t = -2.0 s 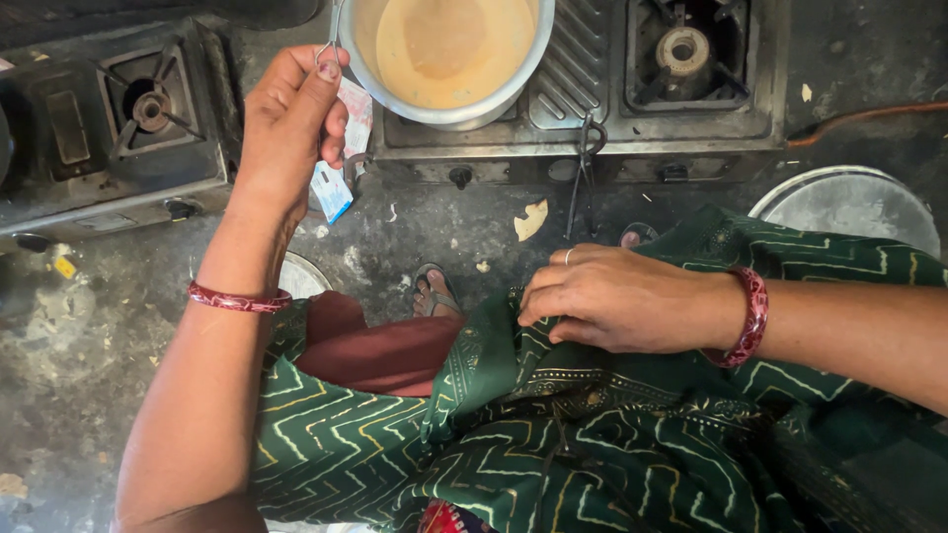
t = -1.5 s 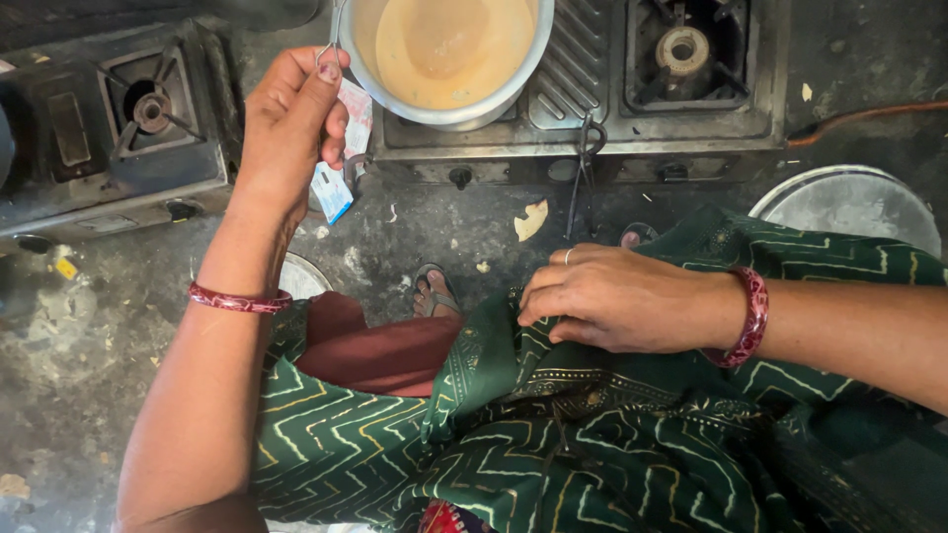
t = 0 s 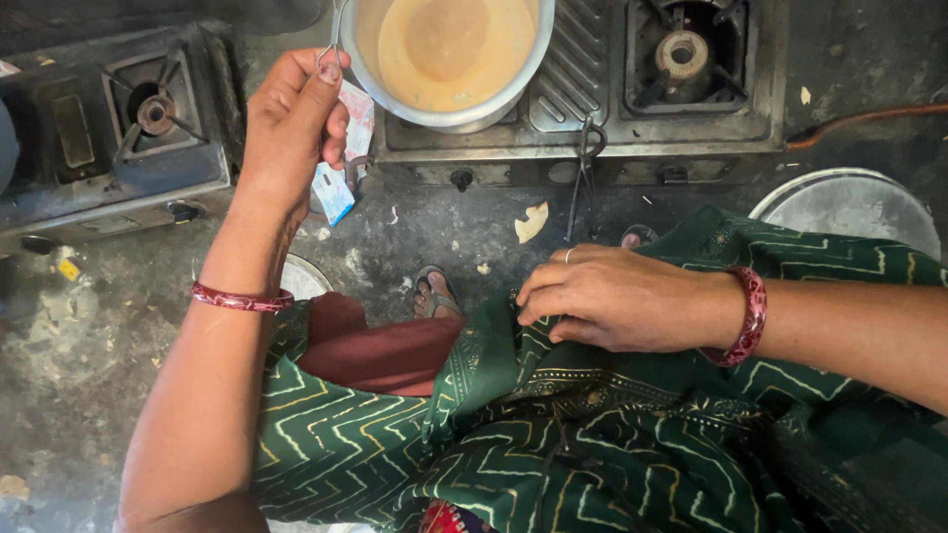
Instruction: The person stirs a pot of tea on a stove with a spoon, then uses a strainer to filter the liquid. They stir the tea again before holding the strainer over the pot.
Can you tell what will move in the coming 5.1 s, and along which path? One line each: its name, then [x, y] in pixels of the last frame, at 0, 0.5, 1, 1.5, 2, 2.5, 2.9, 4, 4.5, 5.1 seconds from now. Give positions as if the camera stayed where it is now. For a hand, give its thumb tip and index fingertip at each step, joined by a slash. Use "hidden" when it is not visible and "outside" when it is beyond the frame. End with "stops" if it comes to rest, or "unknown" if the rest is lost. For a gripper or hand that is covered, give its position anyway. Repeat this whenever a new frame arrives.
metal tea strainer with wire handle: [336, 21] [334, 20] [358, 18] [374, 115] [429, 74] [349, 82] [399, 128] [435, 90] [352, 103] [369, 30]
left hand: [334, 67]/[346, 70] [331, 63]/[345, 68] [323, 77]/[337, 76] [341, 92]/[336, 91] [396, 65]/[394, 68] [315, 79]/[312, 76] [371, 97]/[366, 96] [402, 74]/[400, 73] [317, 88]/[311, 78] [338, 41]/[340, 31]
right hand: [556, 348]/[525, 326] [559, 349]/[527, 325] [558, 350]/[526, 329] [546, 356]/[516, 332] [546, 363]/[512, 332] [549, 362]/[514, 328] [552, 373]/[512, 338] [553, 377]/[513, 337] [558, 377]/[516, 336] [563, 375]/[518, 334]

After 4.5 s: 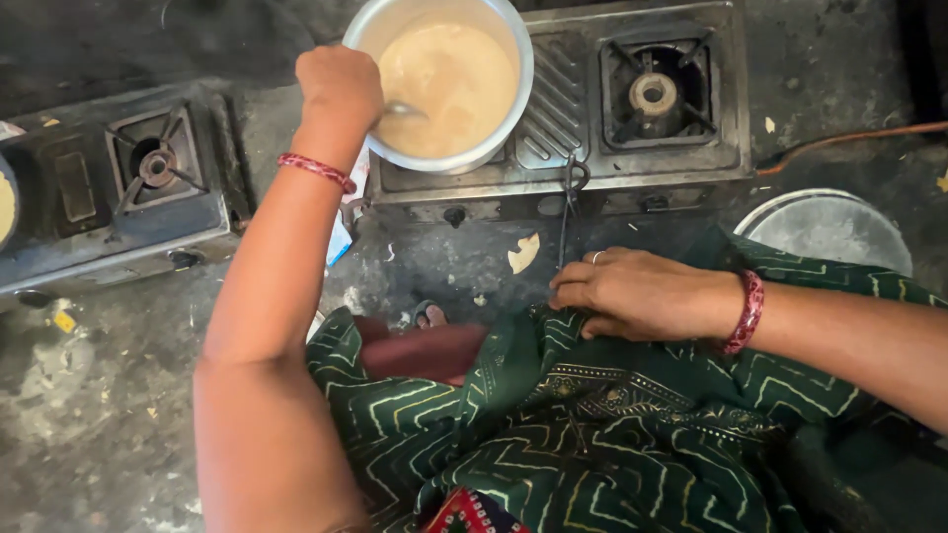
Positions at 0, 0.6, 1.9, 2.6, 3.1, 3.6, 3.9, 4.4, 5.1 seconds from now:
metal tea strainer with wire handle: [394, 110] [415, 46] [373, 79] [339, 48] [342, 22] [350, 27] [343, 20] [366, 24] [380, 28]
left hand: [365, 95]/[360, 86] [387, 55]/[389, 46] [316, 87]/[312, 84] [284, 75]/[292, 74] [322, 81]/[324, 88] [340, 80]/[340, 88] [336, 67]/[338, 77] [355, 76]/[350, 80] [368, 77]/[362, 81]
right hand: [590, 339]/[549, 304] [594, 338]/[551, 303] [598, 342]/[552, 304] [603, 339]/[560, 304] [601, 345]/[562, 310] [608, 337]/[568, 304] [608, 324]/[568, 292] [604, 319]/[560, 284] [609, 318]/[561, 284]

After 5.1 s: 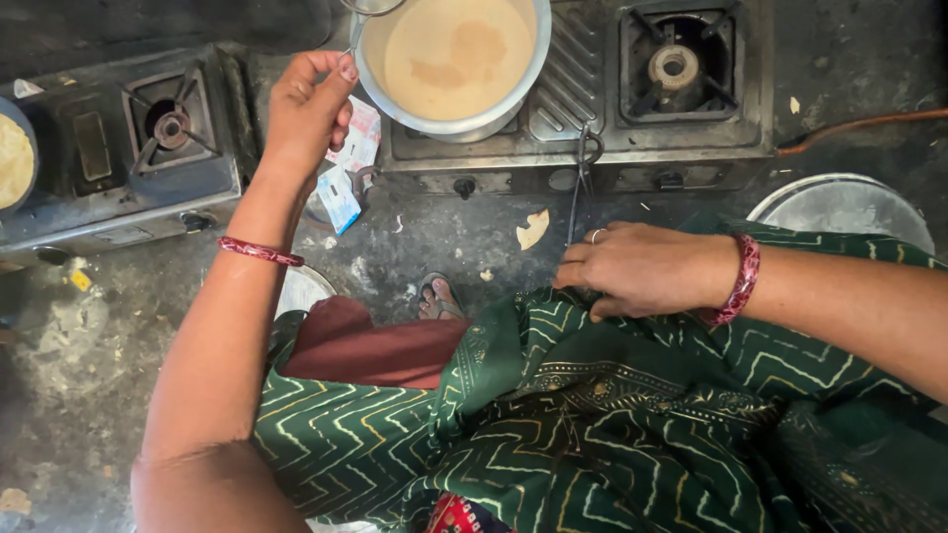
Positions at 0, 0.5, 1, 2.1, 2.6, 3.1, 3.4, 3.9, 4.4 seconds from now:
metal tea strainer with wire handle: [364, 13] [366, 15] [375, 19] [370, 18] [370, 20] [367, 21] [358, 24] stops

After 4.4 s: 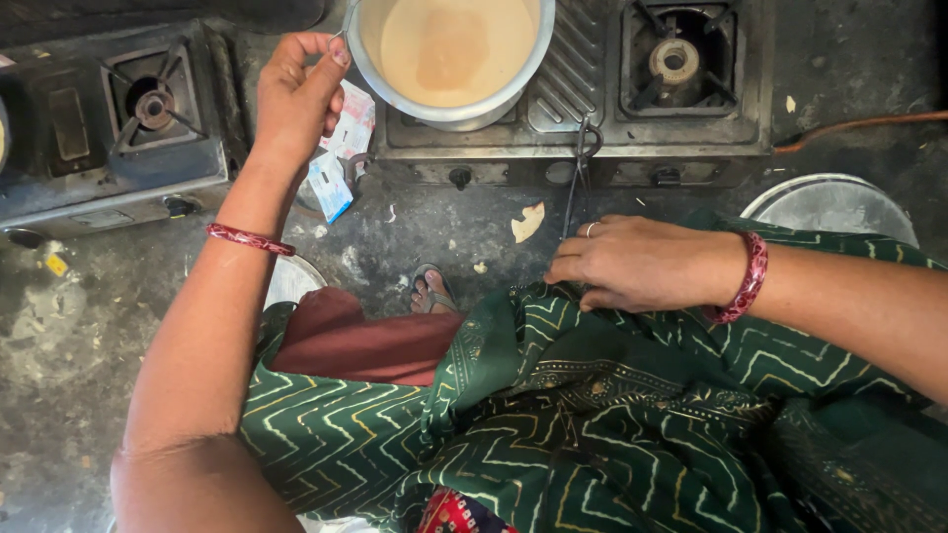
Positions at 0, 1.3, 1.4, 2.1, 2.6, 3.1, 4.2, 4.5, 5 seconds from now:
metal tea strainer with wire handle: [351, 12] [343, 20] [344, 22] [340, 26] stops

